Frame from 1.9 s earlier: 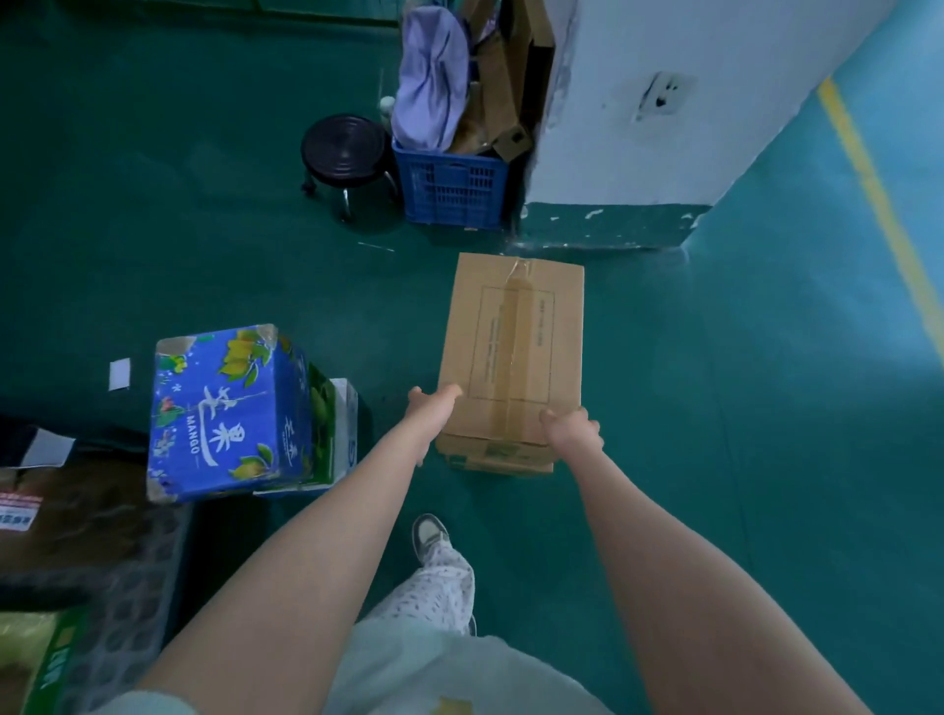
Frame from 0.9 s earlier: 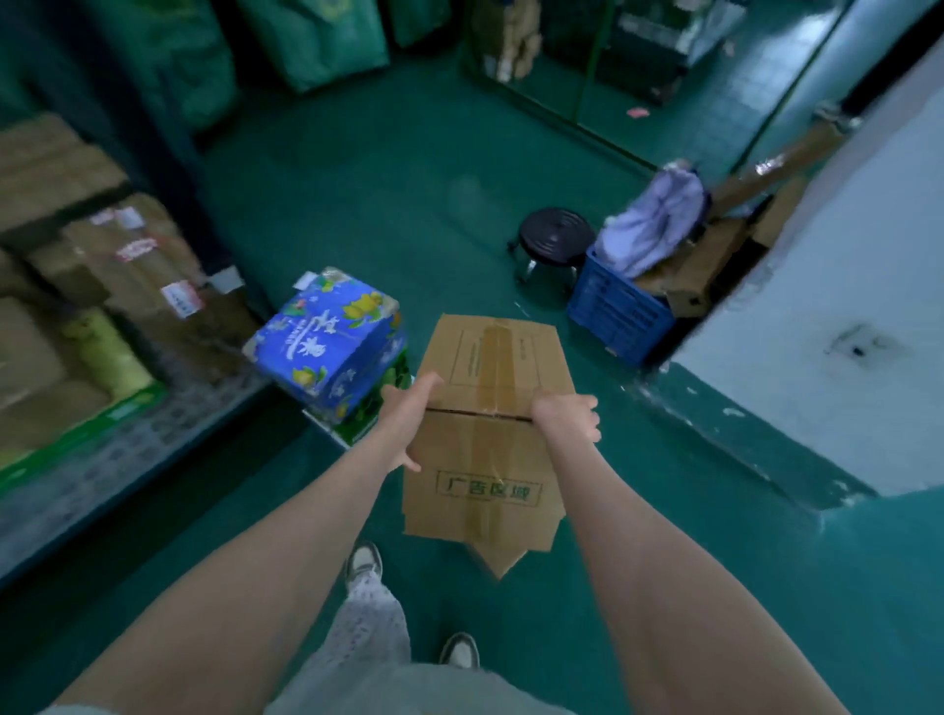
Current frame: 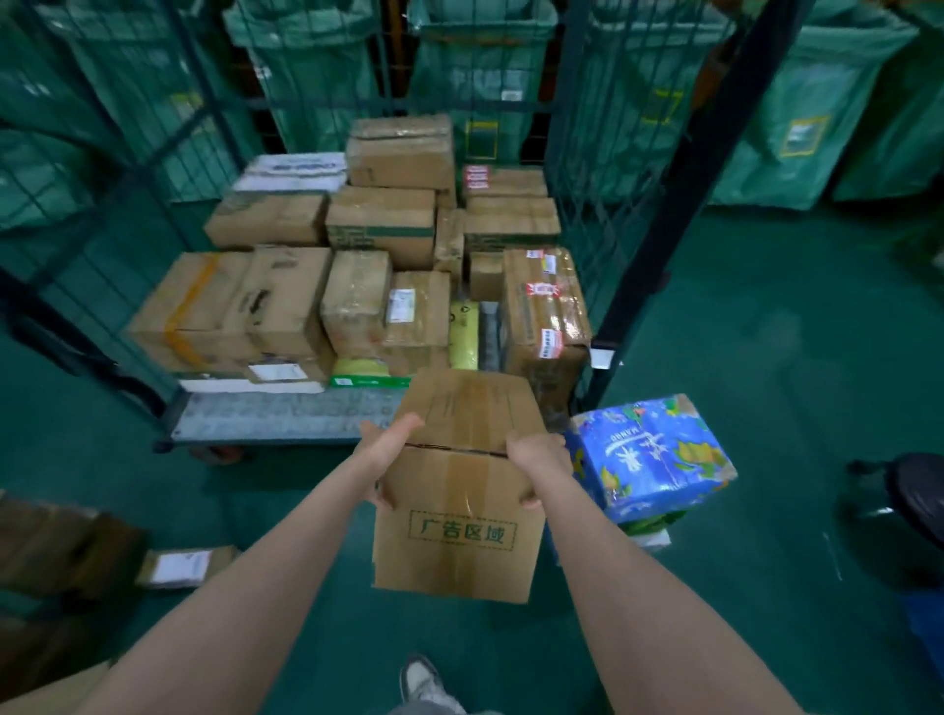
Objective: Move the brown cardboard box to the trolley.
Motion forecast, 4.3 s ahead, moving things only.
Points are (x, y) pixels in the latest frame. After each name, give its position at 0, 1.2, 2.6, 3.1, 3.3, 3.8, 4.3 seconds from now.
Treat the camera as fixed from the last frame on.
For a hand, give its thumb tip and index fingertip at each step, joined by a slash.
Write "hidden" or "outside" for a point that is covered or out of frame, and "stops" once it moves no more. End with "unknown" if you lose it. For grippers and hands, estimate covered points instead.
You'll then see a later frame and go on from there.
brown cardboard box with taped top and green print: (465, 475) (465, 257) (479, 268) stops
small brown box with white shipping label: (417, 317) (417, 317) (413, 313) (421, 311) (427, 327) (413, 311) (407, 301)
left hand: (425, 418)/(390, 430) (436, 268)/(423, 278) (399, 332)/(399, 349) (403, 341)/(411, 343) (409, 344)/(414, 360) (393, 324)/(388, 355) (403, 297)/(374, 327)
right hand: (509, 433)/(553, 445) (488, 269)/(516, 266) (399, 333)/(404, 323) (410, 334)/(418, 313) unknown

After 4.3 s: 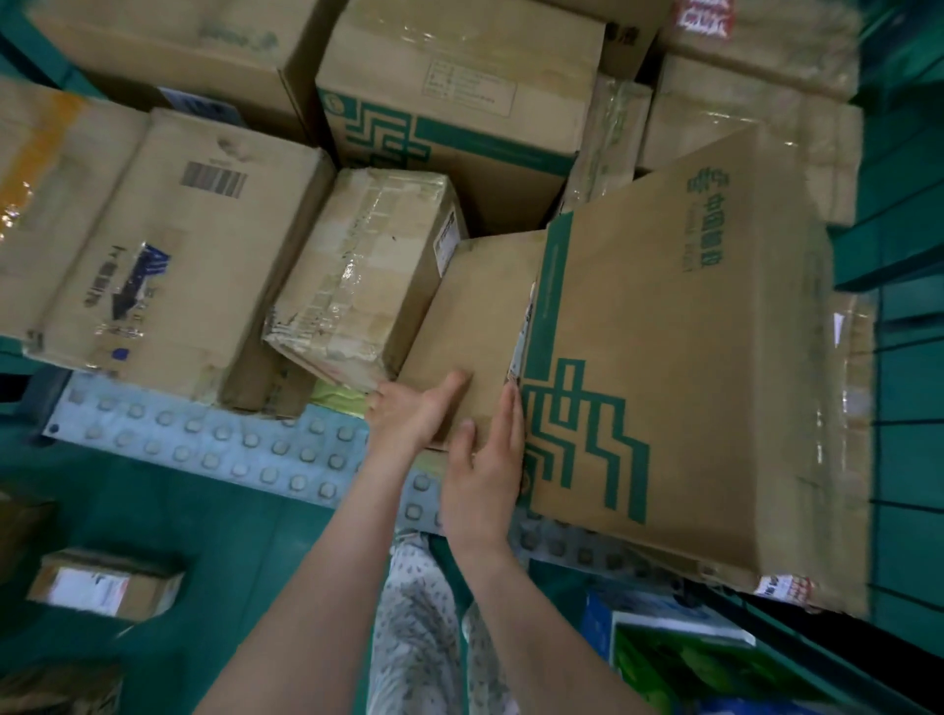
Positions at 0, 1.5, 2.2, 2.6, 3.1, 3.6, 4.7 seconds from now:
brown cardboard box with taped top and green print: (679, 361) (673, 358) (653, 396) (590, 444) (587, 473) (591, 466) (615, 371)
small brown box with white shipping label: (469, 332) (440, 554) (383, 709) (333, 714) (340, 672) (356, 636) (461, 369)
left hand: (462, 365)/(388, 389) (478, 463)/(360, 425) (461, 575)/(382, 563) (457, 630)/(261, 462) (397, 632)/(280, 494) (431, 655)/(317, 562) (512, 437)/(433, 394)
right hand: (469, 416)/(509, 375) (605, 398)/(659, 276) (590, 380)/(592, 284) (489, 604)/(489, 455) (497, 570)/(511, 443) (535, 561)/(607, 619) (504, 451)/(447, 472)

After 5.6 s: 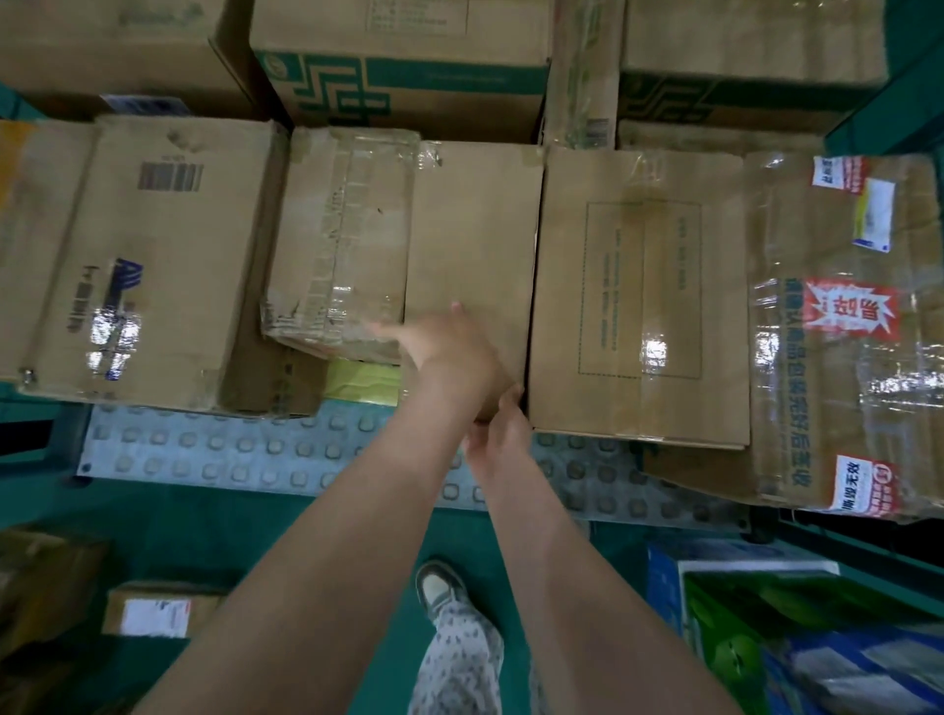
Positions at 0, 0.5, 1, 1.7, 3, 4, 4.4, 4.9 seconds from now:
small brown box with white shipping label: (472, 265) (479, 271) (478, 276) (451, 331) stops
left hand: (482, 349)/(447, 300) (477, 311)/(501, 231) (487, 329)/(487, 264) (435, 443)/(418, 303) unknown

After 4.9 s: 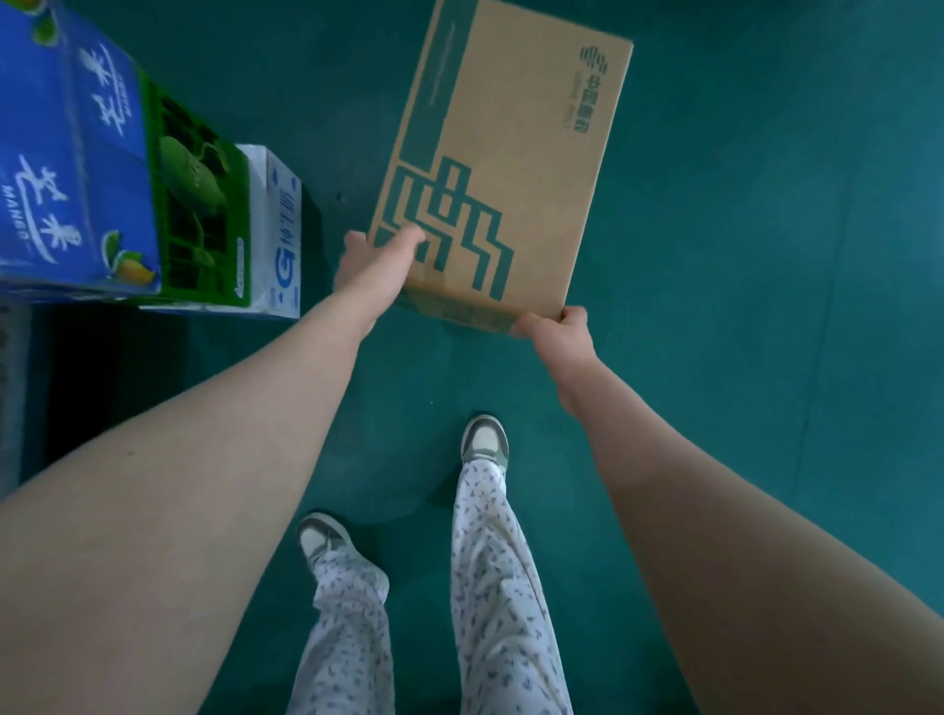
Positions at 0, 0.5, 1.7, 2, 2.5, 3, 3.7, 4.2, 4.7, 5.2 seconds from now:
brown China Post box with green print: (499, 162) (369, 316) hidden hidden hidden hidden outside hidden hidden outside
left hand: (415, 228)/(371, 237) (147, 50)/(95, 113) unknown
right hand: (522, 322)/(546, 313) (472, 187)/(512, 231) unknown

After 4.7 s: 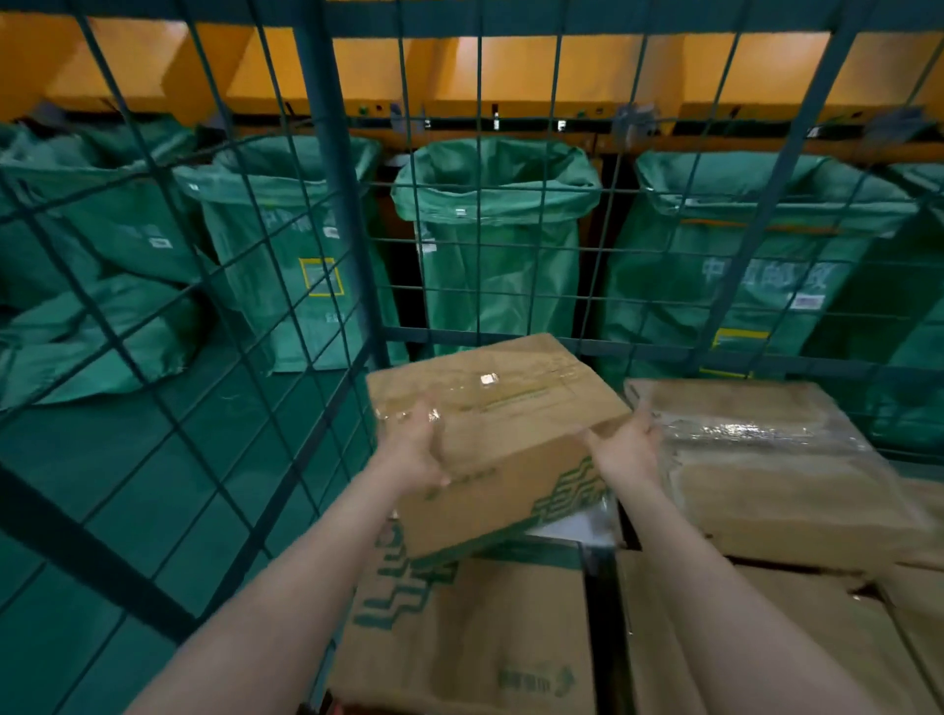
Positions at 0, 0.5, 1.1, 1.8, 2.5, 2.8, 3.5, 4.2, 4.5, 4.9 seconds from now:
brown China Post box with green print: (497, 442) (476, 431) (490, 414) (492, 406) (489, 411) (486, 410) (479, 417) stops
left hand: (450, 484)/(423, 399) (401, 450)/(428, 405) (416, 424)/(407, 377) (414, 413)/(411, 367) (419, 421)/(419, 371) (422, 404)/(437, 380) (468, 588)/(488, 541) unknown
right hand: (577, 423)/(642, 399) (557, 403)/(605, 401) (562, 417)/(606, 410) (564, 399)/(603, 396) (565, 414)/(605, 397) (549, 413)/(555, 395) (675, 562)/(642, 543) unknown

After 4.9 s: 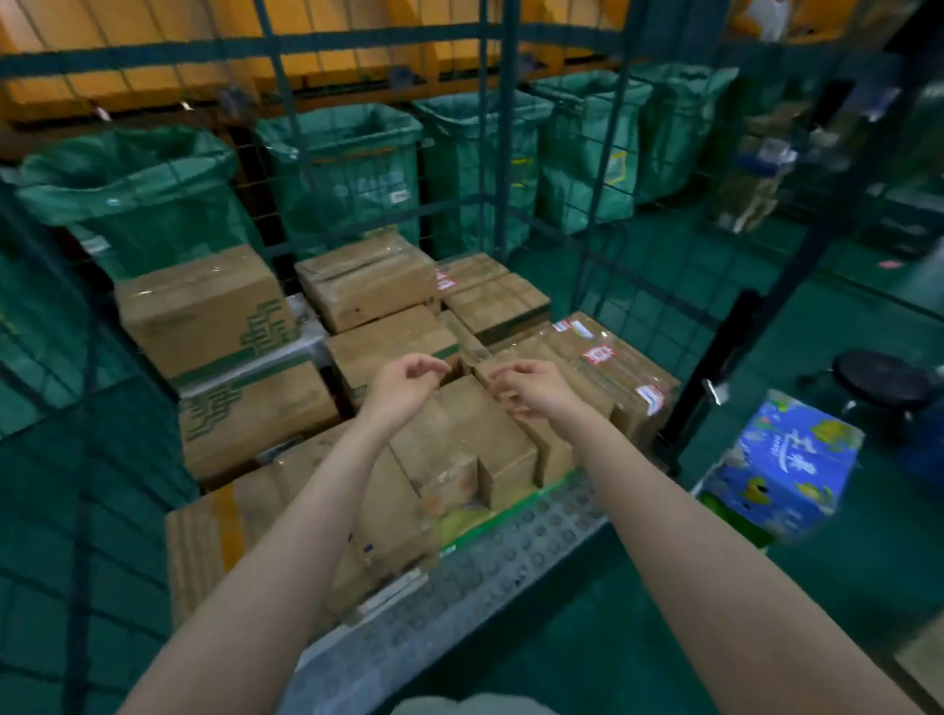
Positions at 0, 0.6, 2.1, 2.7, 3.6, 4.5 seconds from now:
brown China Post box with green print: (923, 656) (923, 656) (923, 656) (923, 656) outside outside
left hand: (433, 369)/(451, 367) (708, 476)/(723, 475) outside (909, 647)/(910, 648) (926, 672)/(902, 659) outside
right hand: (498, 380)/(487, 378) (789, 515)/(774, 511) outside outside outside outside

